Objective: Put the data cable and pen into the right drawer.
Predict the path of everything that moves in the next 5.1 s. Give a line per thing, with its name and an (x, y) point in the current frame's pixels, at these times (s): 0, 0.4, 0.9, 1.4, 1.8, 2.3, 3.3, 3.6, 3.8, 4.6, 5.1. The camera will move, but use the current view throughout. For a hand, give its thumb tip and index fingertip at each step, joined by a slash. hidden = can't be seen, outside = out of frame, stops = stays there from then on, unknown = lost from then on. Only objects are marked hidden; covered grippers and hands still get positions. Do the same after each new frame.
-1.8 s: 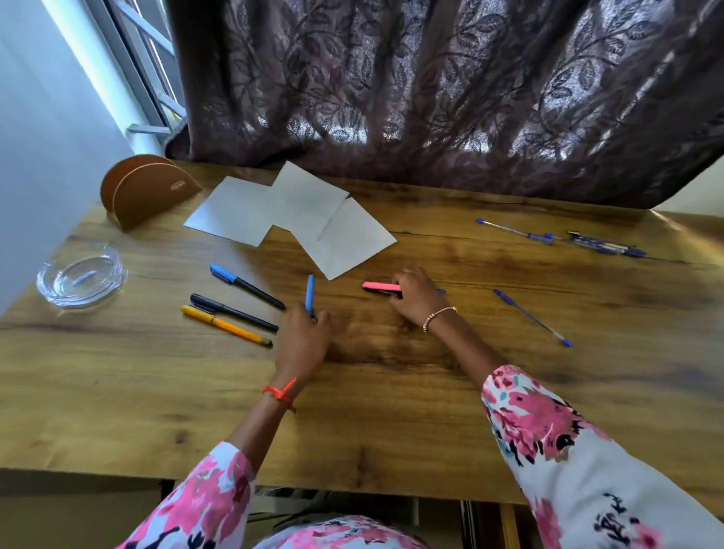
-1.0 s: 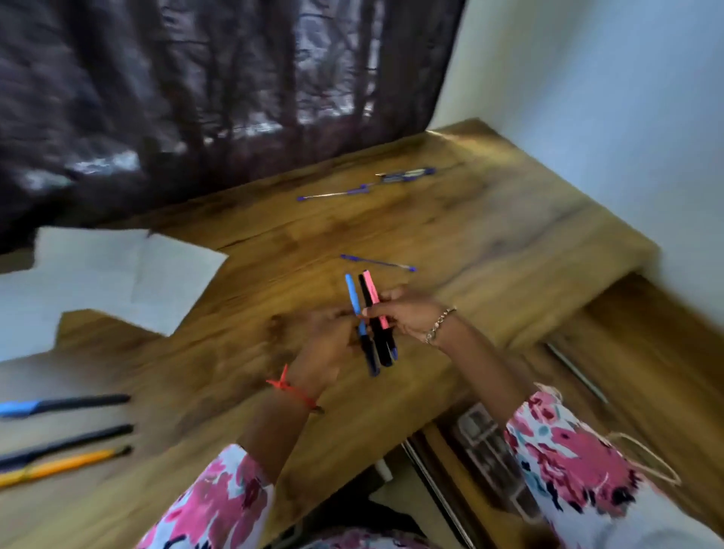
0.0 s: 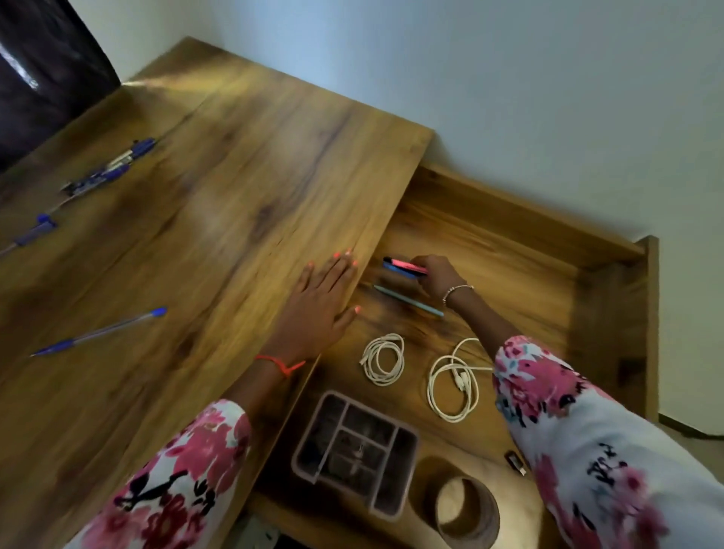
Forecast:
pink pen: (412, 268) (402, 265) (404, 257) (412, 247) (412, 246) (421, 251) stops
black marker with blue cap: outside outside outside outside outside outside outside outside outside outside (379, 291)
dark navy pen: outside outside outside outside outside outside outside outside outside outside (357, 320)
orange pen: outside outside outside outside outside outside outside outside outside outside (369, 328)
clear blue ballpoint pen: (100, 332) (100, 332) (100, 332) (100, 332) (100, 332) (100, 332) outside outside outside (70, 425) (397, 309)
left hand: (360, 305)/(355, 259) (360, 300)/(356, 255) (353, 288)/(352, 250) (352, 289)/(351, 252) (353, 289)/(352, 252) (276, 316)/(278, 297) outside outside outside outside/(1, 417) (356, 275)/(368, 275)
right hand: (421, 278)/(409, 268) (407, 273)/(397, 265) (409, 262)/(401, 250) (417, 251)/(409, 243) (419, 239)/(418, 232) (306, 204)/(292, 187) outside outside outside outside/(2, 443) (356, 304)/(380, 314)

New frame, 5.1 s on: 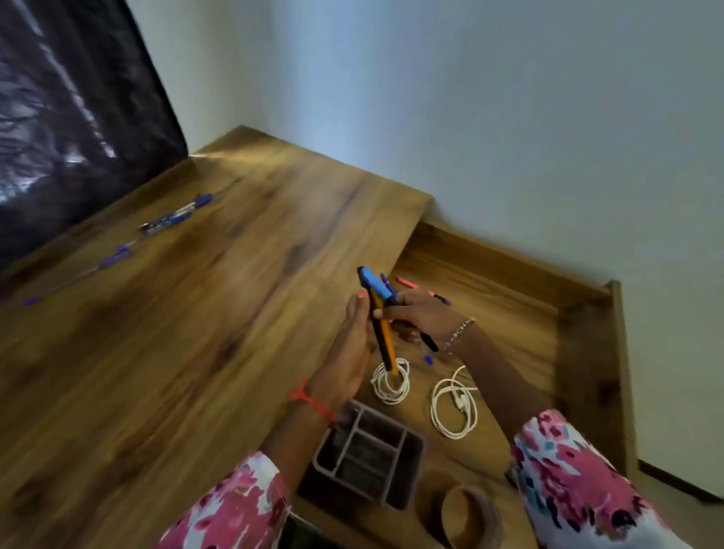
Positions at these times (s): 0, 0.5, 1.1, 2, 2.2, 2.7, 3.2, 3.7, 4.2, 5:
black marker with blue cap: (393, 301) (459, 283) (422, 278) (427, 252) (424, 256) (425, 259) (433, 264) stops
dark navy pen: (377, 320) (457, 279) (420, 275) (427, 279) stops
orange pen: (386, 328) hidden hidden (432, 272) stops
clear blue ballpoint pen: (406, 319) (461, 280) (438, 281) (441, 257) stops
left hand: (376, 286)/(382, 295) (388, 297)/(377, 261) (384, 291)/(378, 259) (385, 289)/(378, 258) (384, 289)/(378, 258) (384, 290)/(377, 258) (385, 290)/(379, 258) (298, 282)/(293, 265) (140, 314)/(118, 295) (130, 310)/(113, 290)
right hand: (374, 315)/(392, 323) (461, 287)/(465, 287) (433, 279)/(430, 277) (432, 258)/(431, 253) (435, 257)/(430, 256) (436, 262)/(429, 260) (425, 263)/(427, 249) (345, 244)/(342, 221) (215, 245)/(197, 222) (160, 218)/(156, 213)

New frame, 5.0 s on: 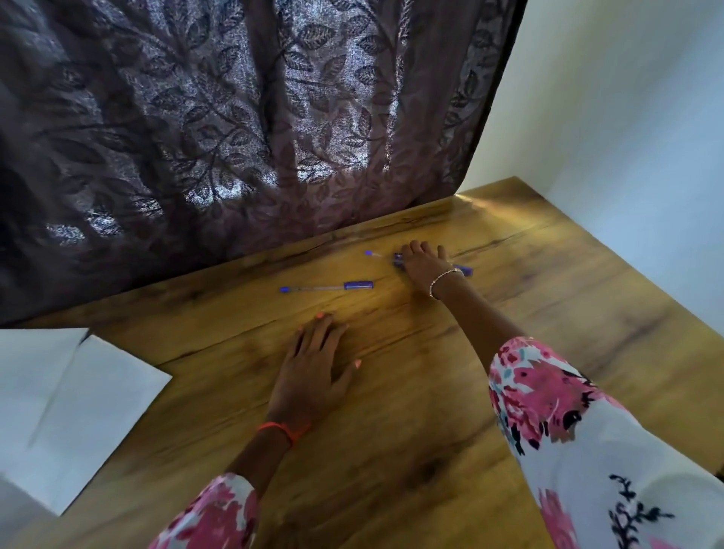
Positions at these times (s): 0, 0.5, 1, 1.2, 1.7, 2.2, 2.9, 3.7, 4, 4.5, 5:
clear blue ballpoint pen: (327, 288) (327, 288) (397, 313) (510, 379) outside outside outside stops
clear blue ballpoint pen: (398, 259) (336, 262) (410, 298) (539, 368) outside outside outside outside outside outside outside
blue patterned pen: (432, 266) (351, 274) (425, 314) (548, 389) outside outside outside outside outside outside outside
slim silver pen: hidden (338, 275) (411, 315) (536, 385) outside outside outside outside outside stops
left hand: (358, 358)/(347, 319) (353, 356)/(341, 330) (351, 359)/(337, 332) (350, 359)/(340, 328) outside outside/(649, 531) outside/(677, 494) outside/(679, 497) outside/(676, 496) outside/(674, 495) outside/(673, 496)
right hand: (412, 259)/(408, 249) (331, 294)/(341, 276) (407, 330)/(418, 326) (527, 402)/(553, 417) outside outside outside outside outside outside outside

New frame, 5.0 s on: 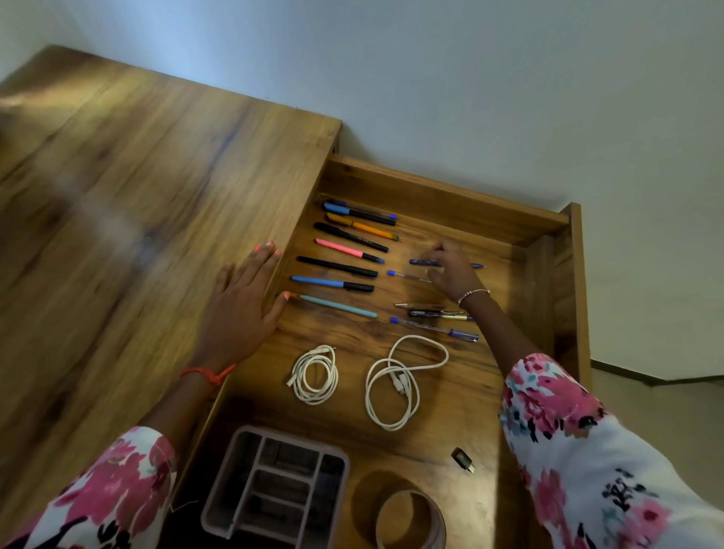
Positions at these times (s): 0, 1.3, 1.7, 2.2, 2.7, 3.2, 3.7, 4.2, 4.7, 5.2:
slim silver pen: (427, 307) (440, 247) (444, 251) stops
cream and navy pen: (442, 315) (442, 315) (442, 315) (442, 315) (442, 315) (436, 324) (435, 322) (437, 295) stops
left hand: (287, 293)/(276, 252) (286, 292)/(277, 253) (287, 292)/(279, 253) (287, 291)/(277, 253) (287, 292)/(278, 252) (288, 292)/(277, 253) (286, 293)/(277, 252) (286, 292)/(277, 252) (286, 293)/(277, 251) (271, 299)/(259, 275)
right hand: (429, 270)/(420, 256) (450, 244)/(448, 243) (439, 263)/(433, 257) (437, 255)/(427, 244) (436, 284)/(431, 279) (431, 312)/(430, 303) (435, 318)/(430, 312) (431, 302)/(427, 293) (446, 324)/(443, 319) (434, 305)/(431, 305)

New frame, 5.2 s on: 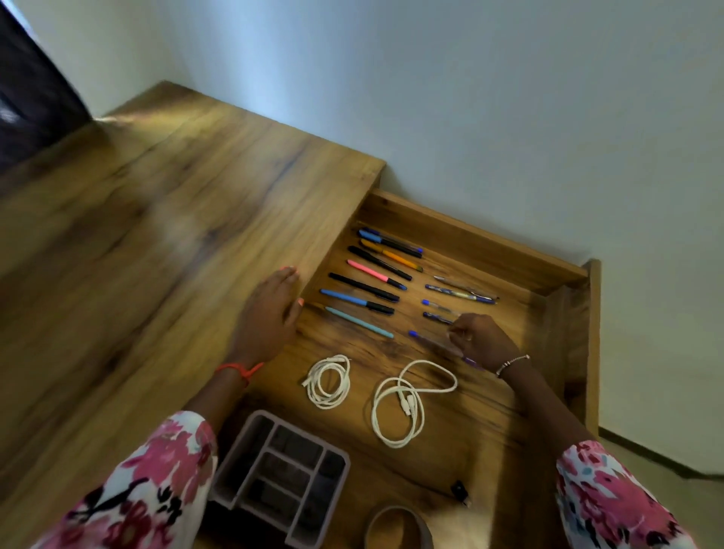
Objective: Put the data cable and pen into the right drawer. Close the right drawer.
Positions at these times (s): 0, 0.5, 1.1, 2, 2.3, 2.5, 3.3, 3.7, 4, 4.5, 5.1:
clear blue ballpoint pen: (443, 348) hidden hidden (468, 364) (468, 364) (468, 364) (468, 364) (468, 364) (468, 364) hidden hidden
wooden drawer: (407, 396) (407, 396) (407, 396) (407, 396) (407, 396) (407, 396) (442, 393) (397, 373) (356, 351) (321, 334) (303, 322)
left hand: (303, 299)/(296, 279) outside/(44, 528) unknown
right hand: (448, 333)/(445, 333) (274, 337)/(293, 353) outside outside/(394, 544) (583, 507)/(518, 454) (629, 497)/(538, 426) (615, 469)/(511, 395) (533, 449)/(448, 361) (457, 417)/(390, 331) (342, 360)/(315, 297) (301, 339)/(249, 283)

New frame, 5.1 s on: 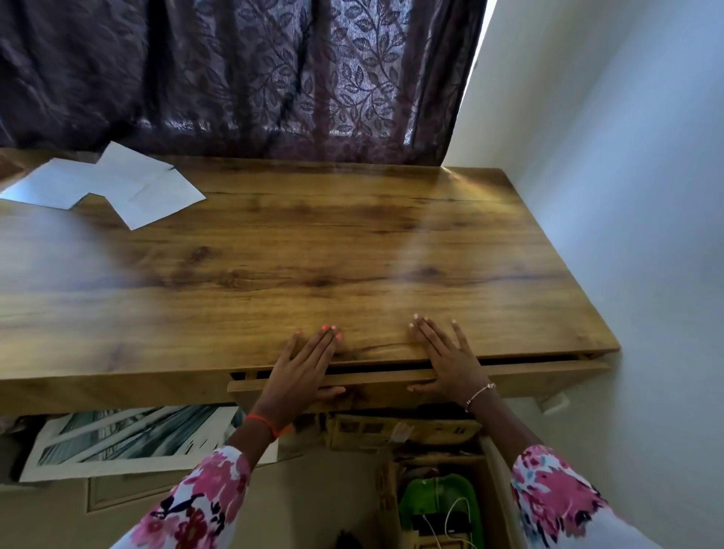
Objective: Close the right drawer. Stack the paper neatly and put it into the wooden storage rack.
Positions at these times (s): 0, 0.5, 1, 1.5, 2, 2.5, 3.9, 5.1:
white paper sheet: (129, 172) (129, 172) (129, 172) (129, 172) (129, 172) (129, 172) (128, 174) (166, 193)
left hand: (344, 378)/(327, 338) (342, 367)/(336, 331) (341, 366)/(336, 332) (307, 358)/(293, 304) (92, 310)/(97, 254) outside (51, 185)/(66, 178) (88, 192)/(88, 175)
right hand: (407, 384)/(417, 318) (406, 367)/(414, 325) (408, 360)/(413, 324) (362, 318)/(369, 313) (194, 280)/(210, 273) (106, 266)/(130, 269) (153, 165)/(163, 164) (192, 171)/(192, 170)

